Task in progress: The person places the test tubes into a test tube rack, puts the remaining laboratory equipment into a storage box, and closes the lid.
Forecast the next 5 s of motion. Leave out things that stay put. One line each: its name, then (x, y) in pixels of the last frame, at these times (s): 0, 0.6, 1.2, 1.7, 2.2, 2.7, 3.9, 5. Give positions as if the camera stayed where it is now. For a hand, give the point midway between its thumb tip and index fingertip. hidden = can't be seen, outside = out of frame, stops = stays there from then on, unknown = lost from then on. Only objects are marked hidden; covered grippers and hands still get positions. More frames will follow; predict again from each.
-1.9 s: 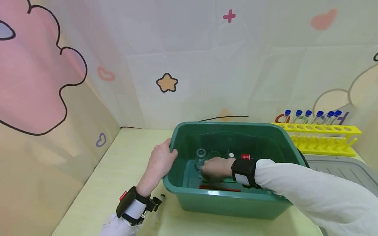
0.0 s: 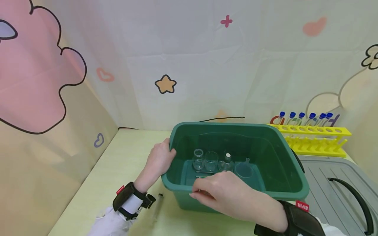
clear plastic syringe: (158, 208) (158, 208) (158, 208) (158, 208) hidden hidden hidden (316, 206)
right hand: (196, 192) (179, 215) (167, 209) (161, 209) (161, 218) (166, 228) outside (312, 203)

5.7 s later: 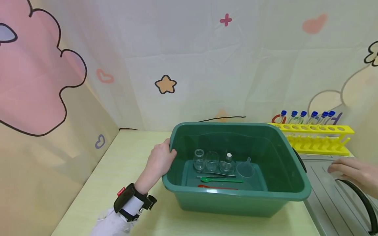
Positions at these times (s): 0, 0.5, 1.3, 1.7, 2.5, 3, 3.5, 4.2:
clear plastic syringe: (337, 176) (303, 149) (223, 157) (221, 170) (210, 176) (210, 177) (211, 177) (213, 177)
right hand: (329, 174) (300, 149) (225, 158) (217, 169) (217, 182) (217, 183) (213, 179) (237, 140)

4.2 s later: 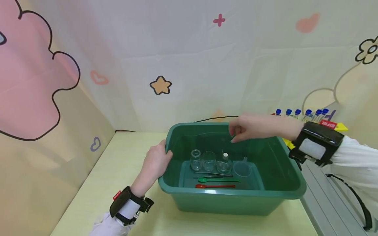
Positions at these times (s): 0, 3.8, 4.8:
gray box lid with black handle: (343, 195) (327, 152) (244, 152)
left hand: (173, 148) (172, 143) (163, 144)
right hand: (232, 140) (324, 127) (235, 131)

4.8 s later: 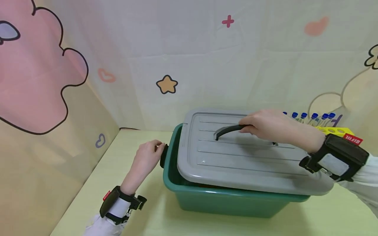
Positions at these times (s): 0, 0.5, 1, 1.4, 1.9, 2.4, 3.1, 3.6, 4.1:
gray box lid with black handle: (251, 153) (237, 157) (235, 159) stops
left hand: (169, 143) (169, 149) (170, 145) (174, 142) (174, 142) (175, 144) (179, 149) (178, 146) unknown
right hand: (242, 132) (227, 138) (225, 138) (226, 136) (226, 137) (235, 139) (281, 138) (284, 150) unknown

